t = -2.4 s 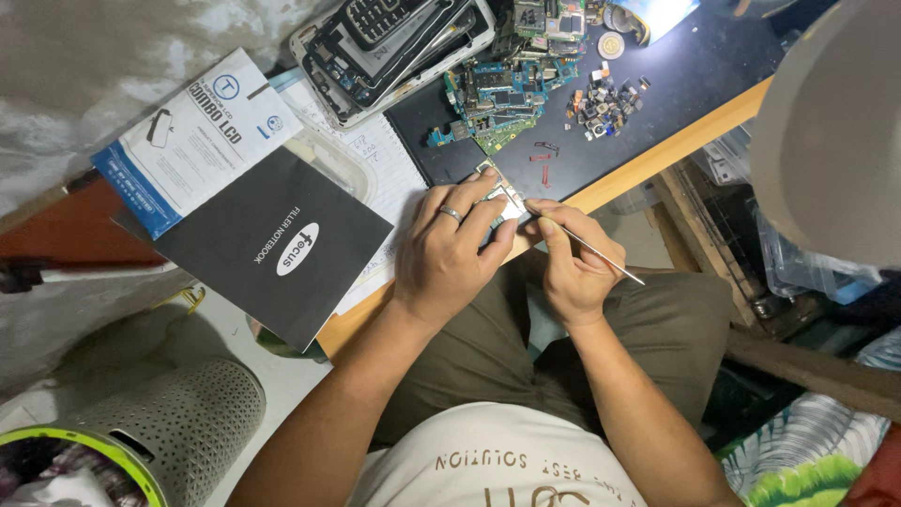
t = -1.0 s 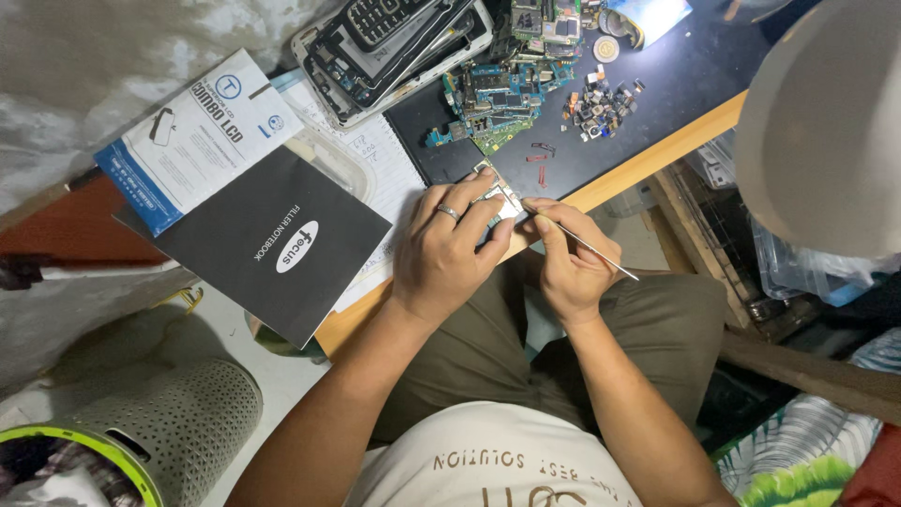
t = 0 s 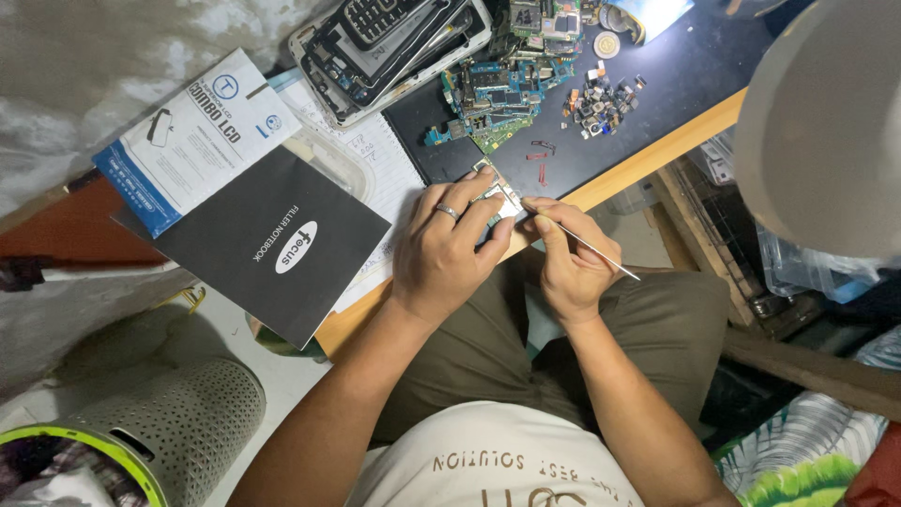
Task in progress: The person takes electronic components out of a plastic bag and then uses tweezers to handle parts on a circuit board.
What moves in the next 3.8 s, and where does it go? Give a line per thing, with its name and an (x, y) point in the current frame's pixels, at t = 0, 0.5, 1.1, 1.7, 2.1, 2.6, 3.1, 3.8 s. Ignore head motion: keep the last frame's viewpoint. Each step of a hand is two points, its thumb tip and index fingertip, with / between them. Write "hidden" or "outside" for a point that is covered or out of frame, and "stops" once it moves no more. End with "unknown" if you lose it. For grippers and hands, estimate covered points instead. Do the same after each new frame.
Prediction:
metal tweezers: (581, 242) (583, 241) (583, 242) (584, 246) (577, 254) (576, 252) (572, 255) (568, 256)

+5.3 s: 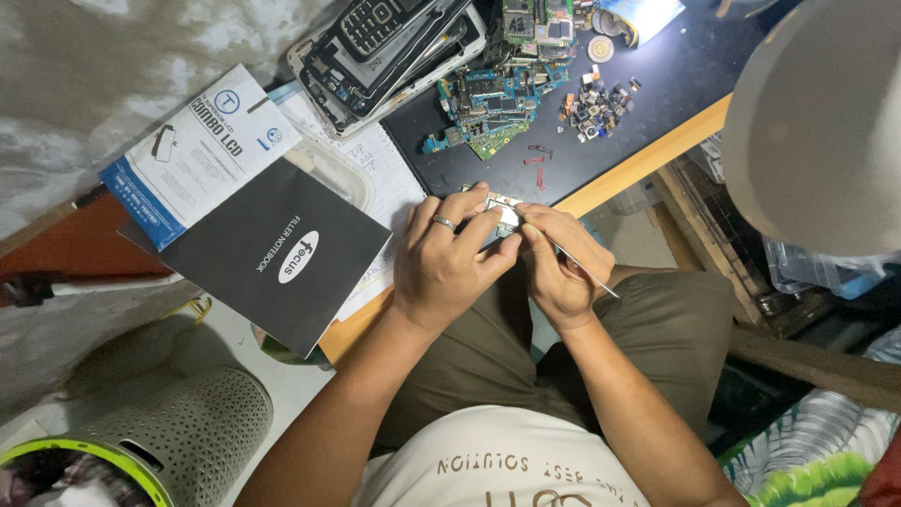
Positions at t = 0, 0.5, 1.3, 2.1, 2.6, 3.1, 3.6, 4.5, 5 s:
metal tweezers: (569, 256) (575, 248) (571, 246) (508, 207) (495, 222) (584, 158) (663, 219) (597, 229) (590, 231)
right hand: (527, 223)/(531, 215) (535, 221)/(533, 212) (536, 218)/(535, 209) (528, 213)/(508, 189) (514, 209)/(509, 192) (578, 156)/(572, 147) (618, 209)/(594, 195) (556, 212)/(555, 200) (545, 216)/(546, 206)

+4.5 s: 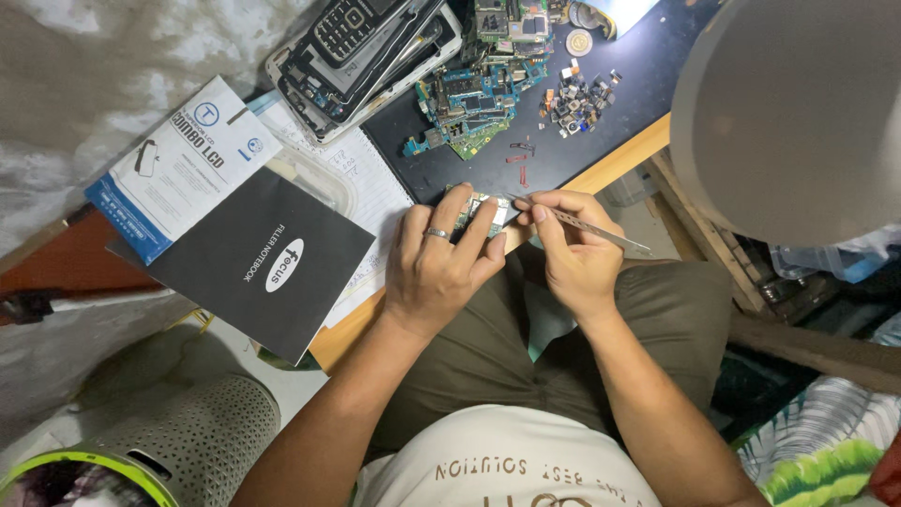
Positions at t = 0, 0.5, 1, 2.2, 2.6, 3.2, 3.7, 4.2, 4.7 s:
metal tweezers: (583, 225) (575, 228) (570, 231) stops
right hand: (541, 210)/(539, 199) (530, 215)/(530, 205) (527, 214)/(524, 204) stops

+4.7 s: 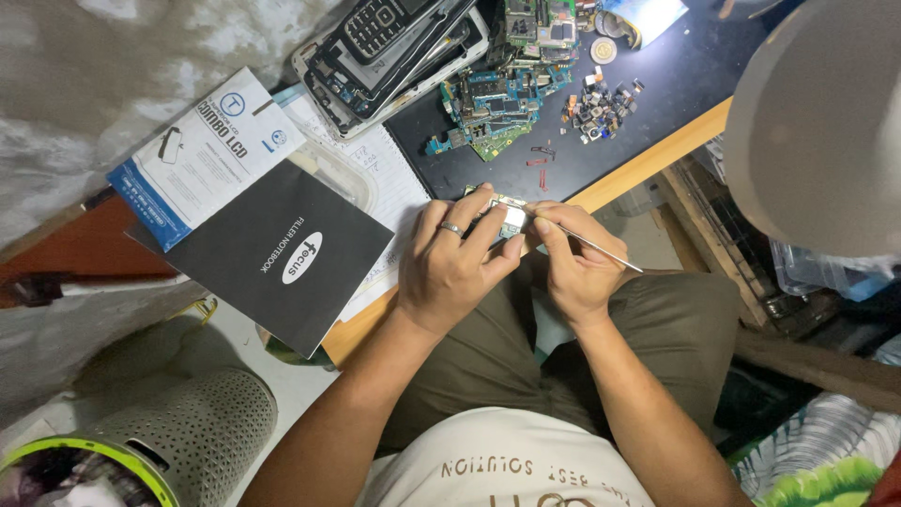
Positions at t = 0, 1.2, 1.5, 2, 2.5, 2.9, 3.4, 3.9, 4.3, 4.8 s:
metal tweezers: (581, 238) (574, 235) (587, 233) (583, 241) (576, 240) (583, 227) (586, 219) (584, 222) (619, 213) (595, 226)
small circuit board with silver shield: (503, 218) (510, 217) (520, 224) (521, 227) (523, 226) (517, 225) (512, 221) (514, 218) (512, 213) (509, 210)
left hand: (512, 237)/(501, 209) (509, 231)/(500, 203) (510, 225)/(512, 198) (516, 221)/(514, 211) (514, 217)/(503, 223) (505, 210)/(500, 208) (485, 204)/(482, 191) (512, 244)/(503, 216) (509, 243)/(505, 216) (507, 240)/(513, 209)
right hand: (543, 219)/(539, 210) (534, 237)/(530, 234) (539, 235)/(539, 238) (535, 240)/(537, 244) (529, 243)/(532, 246) (537, 235)/(534, 237) (542, 226)/(538, 233) (603, 207)/(575, 229) (594, 208)/(577, 200) (552, 214)/(555, 205)

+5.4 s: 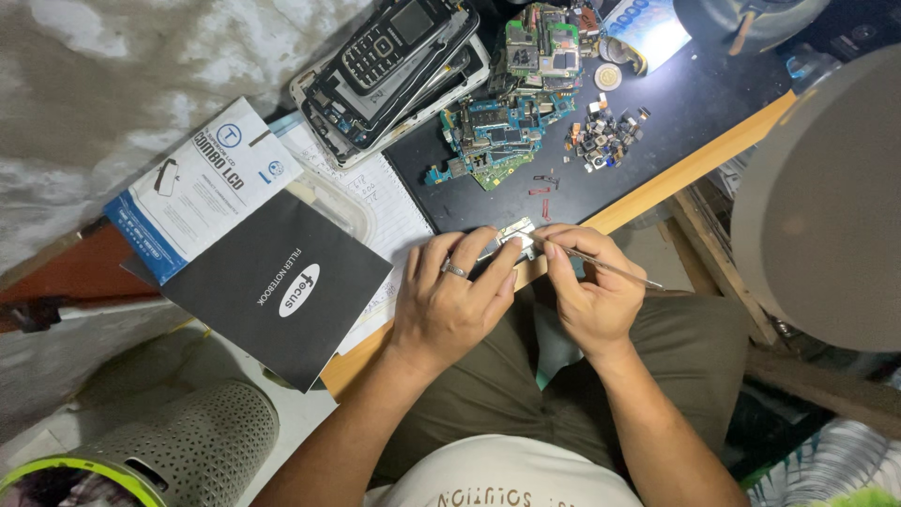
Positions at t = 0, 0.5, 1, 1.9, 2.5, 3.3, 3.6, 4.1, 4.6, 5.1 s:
metal tweezers: (595, 261) (573, 292) (561, 310) (554, 312) (594, 266) (599, 253) (601, 249) (604, 236) (610, 235) (613, 235)
right hand: (552, 244)/(552, 235) (538, 254)/(544, 251) (531, 263)/(535, 255) (536, 264)/(532, 258) (557, 245)/(550, 235) (557, 239)/(550, 229) (557, 236)/(551, 227) (559, 230)/(551, 223) (571, 224)/(566, 217) (578, 225)/(582, 215)

